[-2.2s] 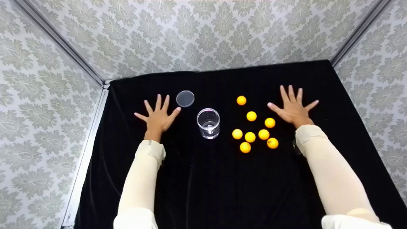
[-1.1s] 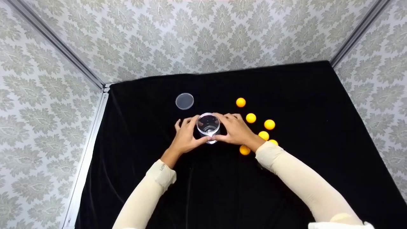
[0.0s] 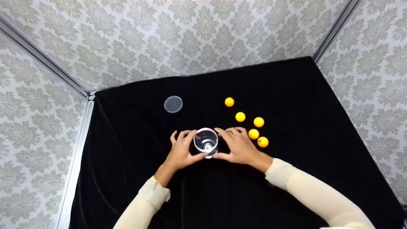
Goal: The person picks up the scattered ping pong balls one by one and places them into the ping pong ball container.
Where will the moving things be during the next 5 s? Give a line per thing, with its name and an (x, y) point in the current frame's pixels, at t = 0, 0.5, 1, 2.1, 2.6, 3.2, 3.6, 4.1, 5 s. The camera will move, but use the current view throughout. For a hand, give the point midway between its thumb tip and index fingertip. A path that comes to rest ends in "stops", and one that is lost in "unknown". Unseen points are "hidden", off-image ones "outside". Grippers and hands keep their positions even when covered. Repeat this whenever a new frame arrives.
orange ping pong ball: (263, 142) (263, 142) (263, 142) (262, 141) (256, 137) (232, 137) (215, 139) (208, 141) (209, 151)
right hand: (212, 141) (242, 133) (256, 136) (255, 140) (250, 136) (225, 136) (209, 139) (203, 141) (203, 141)

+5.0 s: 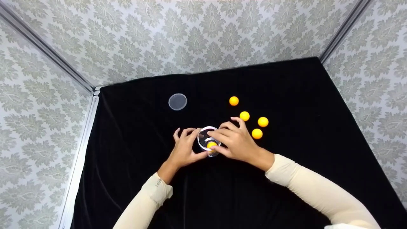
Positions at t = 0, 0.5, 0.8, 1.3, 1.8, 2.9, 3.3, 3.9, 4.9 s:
orange ping pong ball: (263, 122) (263, 122) (263, 122) (263, 122) (263, 122) (263, 122) (263, 123) (263, 122) (241, 120)
right hand: (207, 139) (212, 137) (224, 127) (246, 114) (256, 111) (257, 118) (256, 119) (257, 120) (235, 119)

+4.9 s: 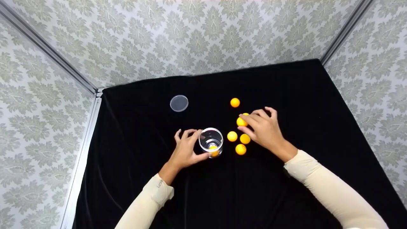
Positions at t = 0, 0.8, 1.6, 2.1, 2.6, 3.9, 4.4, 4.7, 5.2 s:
orange ping pong ball: (242, 122) (217, 132) (210, 135) (210, 134) (213, 141) stops
right hand: (236, 120) (211, 131) (205, 134) (205, 133) (206, 133) (240, 125) (250, 127) (251, 129) (250, 132)

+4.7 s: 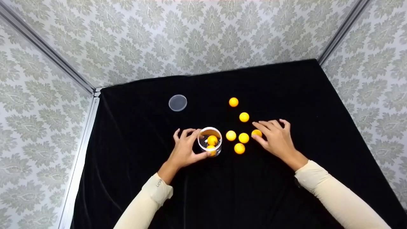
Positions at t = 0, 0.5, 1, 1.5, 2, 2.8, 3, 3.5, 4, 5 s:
orange ping pong ball: (256, 134) (256, 135) (256, 134) (257, 135) (256, 135) (255, 135) (256, 135) (255, 133) (247, 129) (219, 132)
right hand: (249, 128) (249, 131) (249, 131) (249, 132) (249, 133) (249, 134) (249, 134) (248, 132) (240, 128) (212, 131)

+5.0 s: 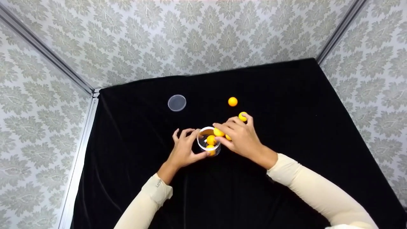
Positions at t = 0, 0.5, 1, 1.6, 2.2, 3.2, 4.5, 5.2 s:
orange ping pong ball: (219, 132) (206, 137) (206, 138) (206, 138) (204, 141) stops
right hand: (211, 130) (200, 137) unknown

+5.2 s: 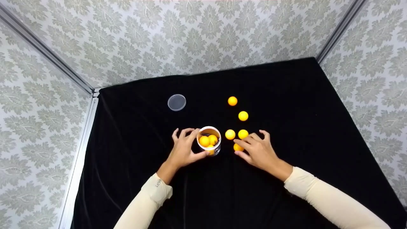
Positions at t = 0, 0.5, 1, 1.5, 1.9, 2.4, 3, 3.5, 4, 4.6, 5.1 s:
orange ping pong ball: (238, 148) (238, 148) (238, 148) (238, 148) (238, 146) (237, 139) (228, 135) (220, 134) (214, 134) (212, 135) (213, 138)
right hand: (231, 145) (231, 147) (232, 147) (232, 147) (232, 144) (231, 138) (222, 133) (215, 133) (208, 133) stops

